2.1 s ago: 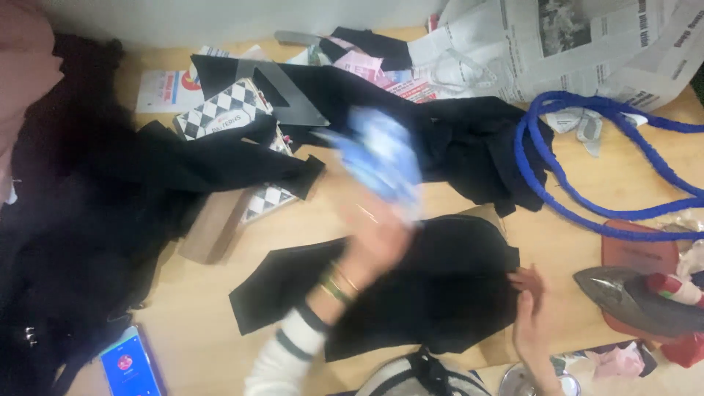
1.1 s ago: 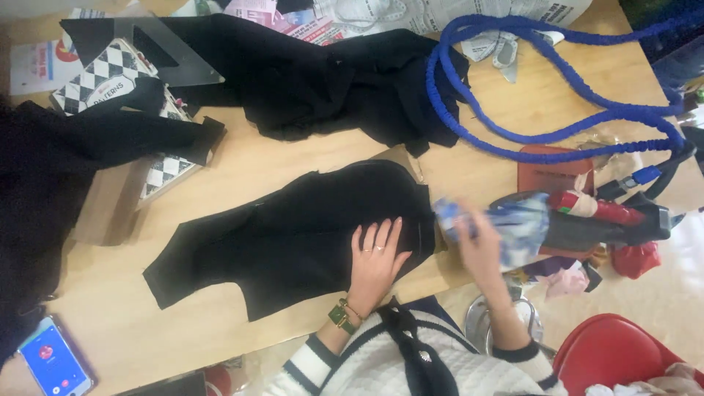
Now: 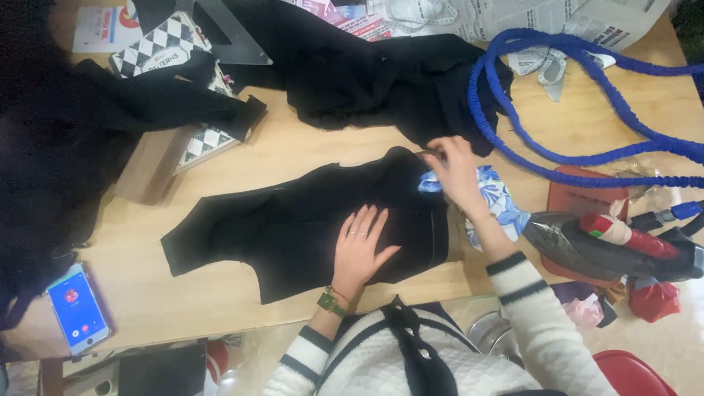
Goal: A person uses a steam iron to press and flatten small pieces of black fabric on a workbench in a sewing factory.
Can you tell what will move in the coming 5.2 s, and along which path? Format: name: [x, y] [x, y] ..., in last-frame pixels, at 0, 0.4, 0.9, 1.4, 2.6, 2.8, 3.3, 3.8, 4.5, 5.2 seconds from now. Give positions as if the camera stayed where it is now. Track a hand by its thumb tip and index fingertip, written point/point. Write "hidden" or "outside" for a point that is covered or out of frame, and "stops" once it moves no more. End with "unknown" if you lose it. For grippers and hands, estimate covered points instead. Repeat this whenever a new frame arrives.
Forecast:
blue and white floral cloth: [493, 204] [495, 210] [501, 231] [431, 232] [403, 243] [406, 250] [407, 259] [429, 240] [446, 252] [466, 241]
left hand: [400, 246]/[388, 211] [436, 246]/[420, 208] [448, 246]/[436, 210] [445, 244]/[435, 210] [414, 264]/[416, 234] [408, 270]/[407, 241] [388, 251]/[376, 241] [365, 216]/[377, 210] [400, 245]/[407, 230] [381, 264]/[391, 274]
right hand: [426, 160]/[429, 151] [455, 218]/[452, 201] [522, 214]/[525, 218] [336, 252]/[323, 235] [415, 221]/[404, 208] [397, 250]/[402, 241] [435, 263]/[447, 257] [454, 240]/[461, 235] [452, 262]/[450, 237] [507, 212]/[494, 190]

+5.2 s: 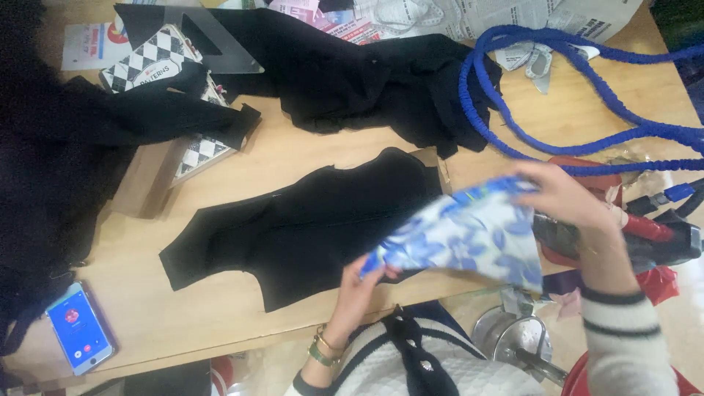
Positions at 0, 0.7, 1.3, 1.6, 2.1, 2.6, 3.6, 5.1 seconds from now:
blue and white floral cloth: [468, 233] [388, 196] [390, 193] [394, 192] [400, 192] [406, 191] [386, 185] [386, 185]
steam iron with red handle and blue hose: [629, 235] [629, 235] [629, 235] [629, 235] [629, 235] [629, 235] [629, 235] [449, 207]
left hand: [385, 262]/[396, 271] [413, 241]/[406, 216] [408, 225]/[411, 210] [422, 231]/[414, 209] [446, 240]/[433, 212] [418, 241]/[402, 214] [436, 239]/[418, 209] [374, 244]/[346, 221]
right hand: [506, 202]/[491, 181] [441, 223]/[432, 211] [455, 181]/[445, 177] [460, 187]/[449, 184] [445, 229]/[442, 210] [426, 245]/[426, 214] [442, 237]/[446, 206] [423, 229]/[435, 200]

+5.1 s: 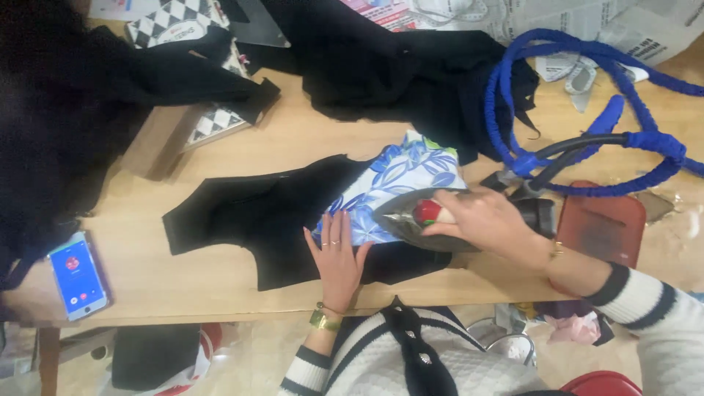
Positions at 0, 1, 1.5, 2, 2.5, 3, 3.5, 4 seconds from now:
steam iron with red handle and blue hose: [456, 218] [401, 216] [419, 213] [463, 216] [352, 220] [378, 218] [360, 216] [458, 206]
left hand: [374, 240]/[350, 212] [311, 246]/[295, 219] [326, 243]/[311, 214] [307, 244]/[296, 218] [301, 249]/[289, 223] [304, 249]/[292, 222] [302, 253]/[290, 226] [366, 238]/[355, 207]
right hand: [426, 233]/[443, 205] [370, 226]/[388, 203] [384, 224]/[399, 199] [432, 223]/[454, 200] [313, 233]/[329, 205] [339, 230]/[359, 206] [324, 227]/[341, 204] [427, 209]/[451, 188]

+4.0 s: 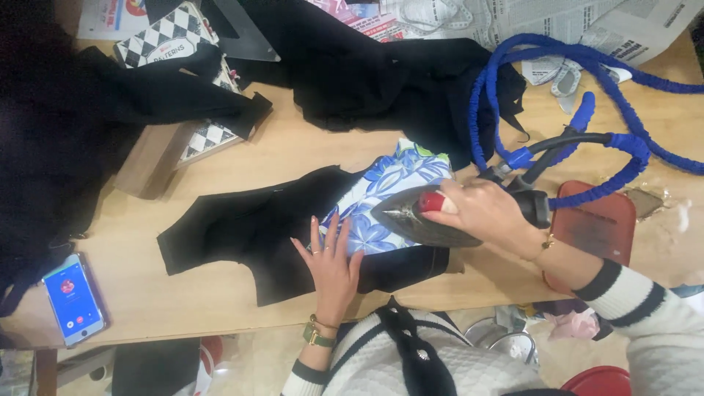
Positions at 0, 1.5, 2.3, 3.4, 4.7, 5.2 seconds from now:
blue and white floral cloth: [383, 196] [383, 196] [423, 193] [376, 83] stops
steam iron with red handle and blue hose: [453, 215] [489, 216] [616, 255] [616, 260] [557, 254] [504, 235]
left hand: [364, 248]/[352, 218] [394, 259]/[387, 239] [378, 186]/[368, 188] [415, 257]/[414, 221] [452, 258]/[444, 231] [385, 246]/[371, 225]
right hand: [423, 217]/[445, 195] [472, 215]/[488, 193] [603, 246]/[621, 232] [445, 249]/[446, 222] [556, 250]/[561, 228] [473, 238]/[494, 221]

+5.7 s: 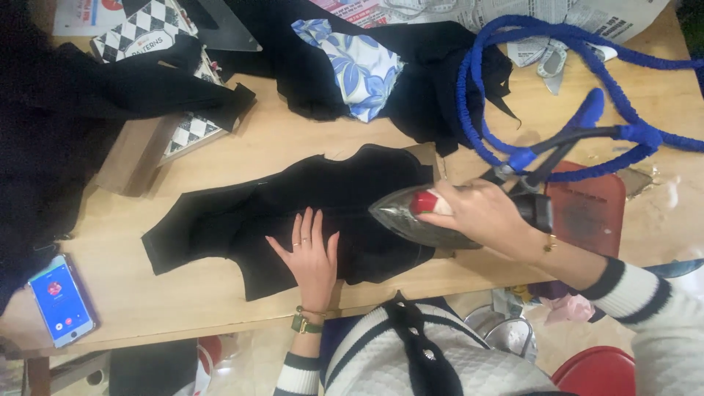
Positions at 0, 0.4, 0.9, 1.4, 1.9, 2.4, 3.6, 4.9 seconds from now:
steam iron with red handle and blue hose: [453, 215] [460, 219] [437, 216] [531, 230] [603, 223] [598, 229] stops
black cut fabric panel: [299, 220] [299, 220] [299, 220] [299, 220] [299, 220] [301, 226] [371, 217] [357, 215]
left hand: [340, 230]/[322, 211] [323, 229]/[306, 213] [328, 233]/[308, 216] [423, 252]/[414, 219] [411, 261]/[412, 231] [392, 260]/[394, 249] [373, 243]/[354, 216] [366, 239]/[351, 204]
right hand: [422, 219]/[442, 199] [429, 222]/[449, 200] [402, 221]/[421, 198] [513, 220]/[530, 202] [586, 207]/[615, 201] [450, 172]/[455, 152] [353, 173]/[351, 155] [444, 235]/[455, 214]

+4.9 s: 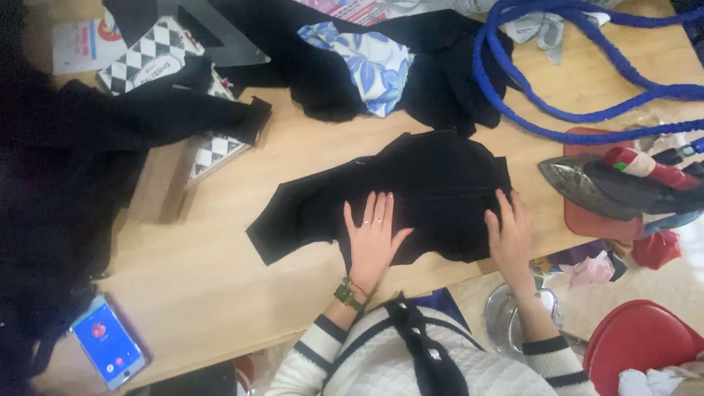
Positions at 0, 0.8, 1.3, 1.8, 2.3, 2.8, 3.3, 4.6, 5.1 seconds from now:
steam iron with red handle and blue hose: [625, 185] [618, 182] [598, 196] [484, 205] [432, 206] [435, 207] [441, 207] [403, 205] [420, 208]
left hand: [413, 228]/[392, 195] [405, 220]/[385, 197] [387, 215]/[367, 201] [370, 218]/[353, 207] [359, 227]/[346, 211] [346, 237]/[337, 216] [361, 243]/[349, 220] [215, 195]/[194, 185] [200, 160]/[145, 147]
right hand: [487, 211]/[495, 189] [618, 175]/[640, 169] [587, 187]/[607, 158] [468, 211]/[472, 180] [403, 215]/[411, 189] [406, 216]/[414, 192] [415, 216]/[426, 190] [372, 214]/[380, 190] [391, 218]/[398, 194]

